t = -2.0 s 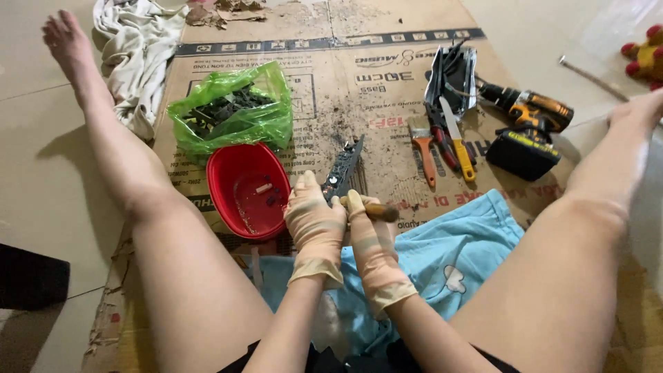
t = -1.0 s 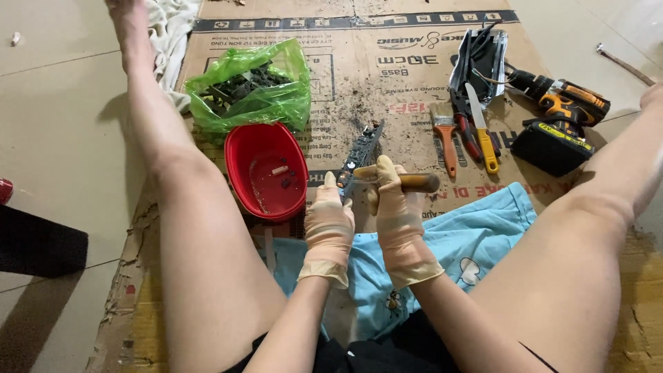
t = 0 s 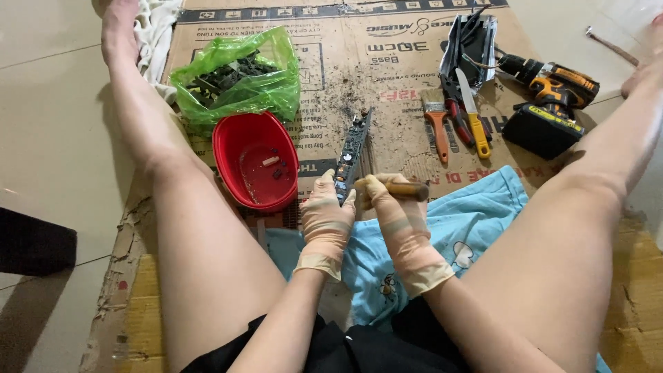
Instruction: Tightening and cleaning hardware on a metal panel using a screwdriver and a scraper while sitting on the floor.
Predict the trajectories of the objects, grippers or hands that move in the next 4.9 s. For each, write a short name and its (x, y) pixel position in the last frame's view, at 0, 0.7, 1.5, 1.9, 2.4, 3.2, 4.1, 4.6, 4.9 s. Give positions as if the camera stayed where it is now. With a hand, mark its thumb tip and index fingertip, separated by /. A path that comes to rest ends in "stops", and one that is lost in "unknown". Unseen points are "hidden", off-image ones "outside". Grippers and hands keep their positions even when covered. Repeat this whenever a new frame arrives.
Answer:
wooden-handled screwdriver: (392, 189) (391, 188) (394, 185) (403, 182) (425, 186) (419, 188) (417, 188) (423, 192) (426, 194)
green plastic bag of scraps: (236, 79) (236, 79) (236, 79) (236, 79) (253, 73) (243, 78) (248, 74) (254, 74) (244, 80)
left hand: (353, 192)/(332, 172) (355, 198)/(330, 172) (348, 175)/(343, 163) (340, 163)/(340, 160) (254, 60)/(248, 57) (239, 105)/(221, 107) (226, 104)/(204, 103) (232, 95)/(227, 98) (226, 117)/(233, 116)
right hand: (360, 179)/(363, 177) (363, 171)/(367, 171) (370, 167)/(372, 173) (385, 163)/(383, 167) (412, 167)/(404, 169) (405, 171)/(396, 172) (403, 171)/(394, 173) (410, 174)/(401, 175) (415, 175)/(405, 176)

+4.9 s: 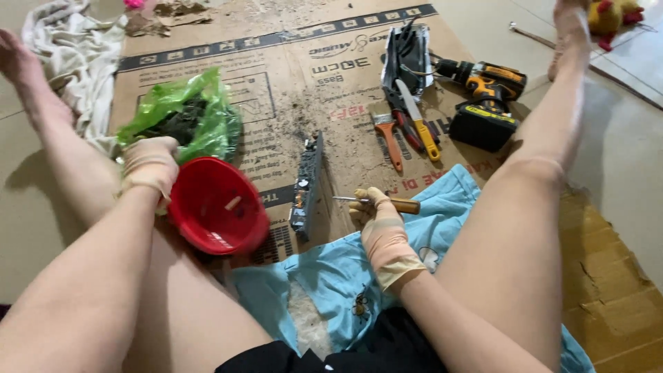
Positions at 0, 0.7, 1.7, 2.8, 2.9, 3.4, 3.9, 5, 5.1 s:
wooden-handled screwdriver: (380, 203) (371, 199) (349, 195) (319, 219) (324, 214) (323, 216) (323, 223) (319, 216) (320, 215)
red oval plastic tub: (218, 205) (230, 214) (188, 189) stops
left hand: (172, 161)/(180, 159) (222, 180)/(224, 170) (317, 214)/(288, 194) (309, 216)/(289, 192) stops
right hand: (366, 187)/(358, 190) (357, 184)/(349, 187) (333, 175)/(325, 182) (299, 209)/(303, 199) (302, 206)/(303, 200) (292, 208)/(297, 204) (295, 212)/(302, 209) (302, 218)/(317, 217) (304, 216)/(318, 217)

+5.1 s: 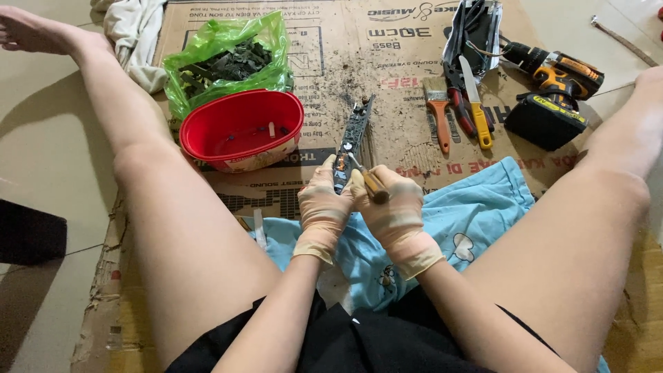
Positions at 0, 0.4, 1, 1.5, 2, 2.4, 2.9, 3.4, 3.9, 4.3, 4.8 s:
wooden-handled screwdriver: (369, 180) (368, 181) (368, 193) (365, 193) (366, 194) (367, 192) (367, 192) (366, 190) (380, 176) (374, 180) (370, 179)
right hand: (353, 178)/(365, 181) (353, 178)/(364, 182) (351, 189)/(361, 193) (349, 189)/(363, 196) (350, 190)/(365, 196) (351, 188)/(364, 193) (352, 191)/(363, 192) (351, 185)/(362, 191) (365, 166)/(364, 156) (361, 167)/(357, 164) (359, 163)/(353, 162)

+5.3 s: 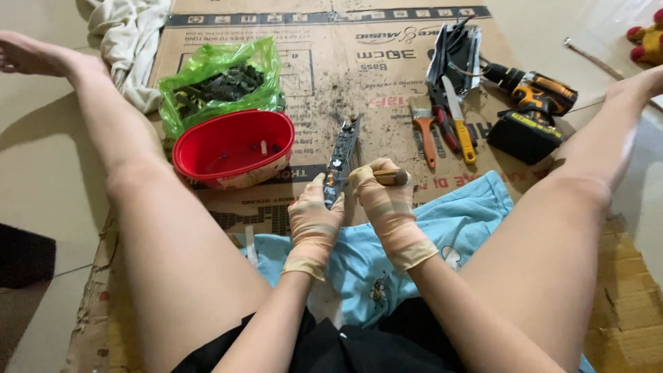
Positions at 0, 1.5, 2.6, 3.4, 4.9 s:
narrow metal panel with circuit components: (341, 162) (342, 161) (342, 161) (356, 163) (343, 163)
wooden-handled screwdriver: (382, 178) (370, 172) (352, 203) (369, 202) (374, 178)
left hand: (343, 195)/(323, 175) (341, 198)/(322, 177) (344, 200)/(322, 177) (352, 215)/(333, 181) (342, 201)/(321, 184)
right hand: (361, 169)/(363, 174) (355, 169)/(355, 164) (353, 209)/(355, 209) (370, 213)/(369, 204) (449, 140)/(460, 139)

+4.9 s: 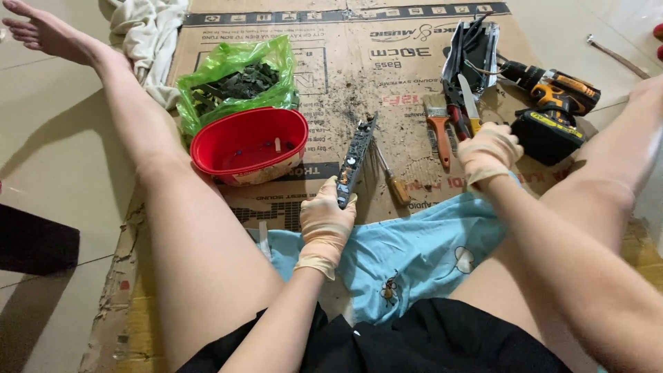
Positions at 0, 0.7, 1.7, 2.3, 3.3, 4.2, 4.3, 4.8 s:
yellow-handled knife: (472, 116) (482, 124) (494, 133) (448, 111) (437, 109) (407, 121) (418, 130) (375, 166)
light blue printed cloth: (399, 257) (399, 257) (399, 257) (388, 255) (383, 270) stops
left hand: (355, 200)/(334, 182) (353, 201)/(333, 182) (430, 212)/(428, 203) (484, 248)/(477, 230) (564, 290)/(571, 270) (404, 191)/(399, 190) (396, 183)/(396, 170) (361, 205)/(322, 166)
right hand: (463, 139)/(475, 138) (463, 143)/(478, 143) (470, 155)/(479, 163) (435, 143)/(439, 148) (417, 160)/(416, 155) (381, 125)/(390, 132) (393, 124)/(398, 124) (379, 180)/(373, 187)

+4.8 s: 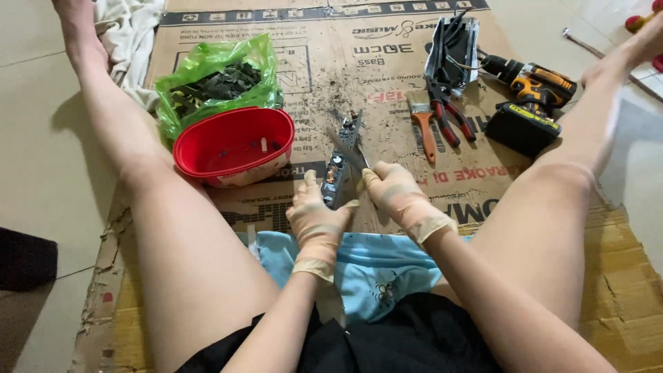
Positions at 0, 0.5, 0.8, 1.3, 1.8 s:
yellow-handled knife: (362, 166) (353, 174) (344, 178) (349, 190) (342, 197)
left hand: (350, 205)/(309, 167) (342, 199)/(321, 179) (342, 199)/(320, 181) (345, 200)/(322, 186) (344, 202)/(324, 198)
right hand: (367, 179)/(361, 186) (352, 178)/(355, 193) (348, 191)/(346, 198) (356, 186)/(354, 191) (350, 204)/(350, 196)

